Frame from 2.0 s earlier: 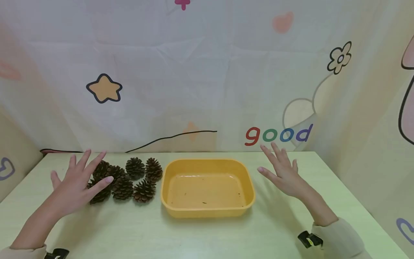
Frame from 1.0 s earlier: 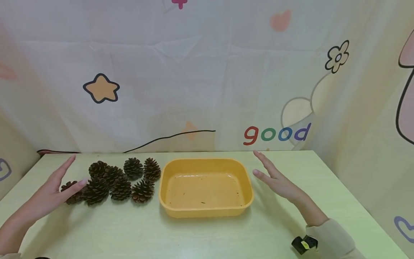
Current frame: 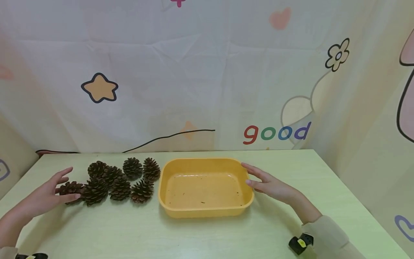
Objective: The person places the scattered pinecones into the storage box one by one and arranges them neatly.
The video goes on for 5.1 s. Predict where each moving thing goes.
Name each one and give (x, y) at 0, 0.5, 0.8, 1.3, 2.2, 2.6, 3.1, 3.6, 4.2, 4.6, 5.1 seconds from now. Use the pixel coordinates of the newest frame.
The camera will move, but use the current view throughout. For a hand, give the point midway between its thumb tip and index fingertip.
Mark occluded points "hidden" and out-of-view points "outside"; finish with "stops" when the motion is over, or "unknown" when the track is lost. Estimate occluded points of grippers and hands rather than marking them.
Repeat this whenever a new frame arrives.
brown pinecone: (71, 192) (70, 192) (71, 192) (68, 187) (91, 178) (115, 174) (146, 177) (174, 182) (201, 189) (219, 192) (232, 195)
left hand: (88, 175) (87, 181) (87, 182) (84, 177) (105, 171) (127, 167) (155, 172) (183, 176) (207, 182) (224, 185) (235, 191)

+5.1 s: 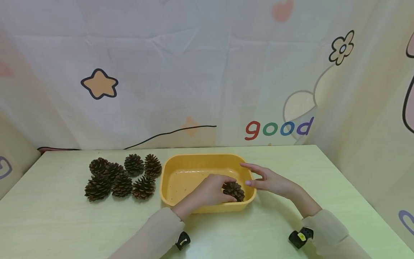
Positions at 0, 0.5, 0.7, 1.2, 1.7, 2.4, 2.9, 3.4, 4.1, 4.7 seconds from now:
left hand: (236, 187) (240, 189) (240, 189) (237, 188) (226, 182) (189, 173) (160, 166) (126, 163) (107, 167) (111, 176)

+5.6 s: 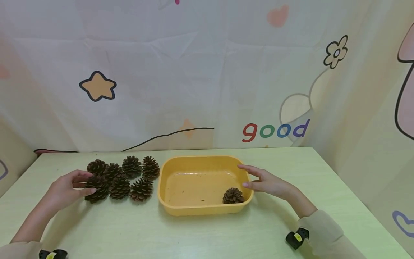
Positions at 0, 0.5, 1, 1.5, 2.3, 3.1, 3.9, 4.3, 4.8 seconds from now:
large dark pinecone: (96, 188) (96, 188) (91, 191) (96, 186) (117, 183) (147, 179) (176, 181) (189, 185) (202, 188)
left hand: (106, 179) (105, 181) (102, 181) (104, 178) (124, 177) (153, 172) (179, 175) (191, 179) (204, 182)

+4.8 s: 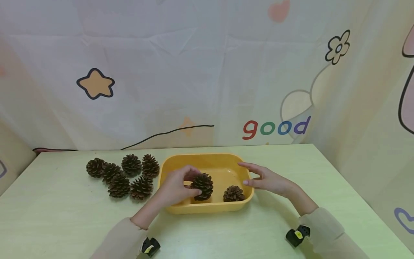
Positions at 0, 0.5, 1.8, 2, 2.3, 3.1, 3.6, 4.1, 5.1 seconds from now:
large dark pinecone: (202, 186) (211, 192) stops
left hand: (204, 180) (213, 186) (218, 187) (218, 186) (215, 183) (196, 175) (176, 170) (155, 168) (133, 169)

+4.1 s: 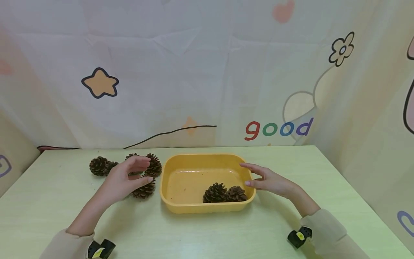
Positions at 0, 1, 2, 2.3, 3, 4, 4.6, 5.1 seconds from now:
dark pinecone: (121, 185) (121, 185) (122, 183) (122, 184) (119, 182) (127, 178) (145, 179) (159, 179)
left hand: (158, 167) (136, 168) (132, 175) (132, 176) (129, 175) (136, 170) (151, 171) (165, 173)

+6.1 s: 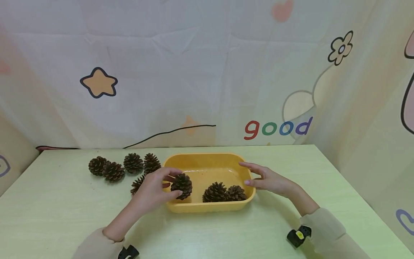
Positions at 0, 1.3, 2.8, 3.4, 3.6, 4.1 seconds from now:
dark pinecone: (181, 186) (194, 192) stops
left hand: (186, 179) (199, 188) (200, 186) (190, 178) (182, 175) (163, 173)

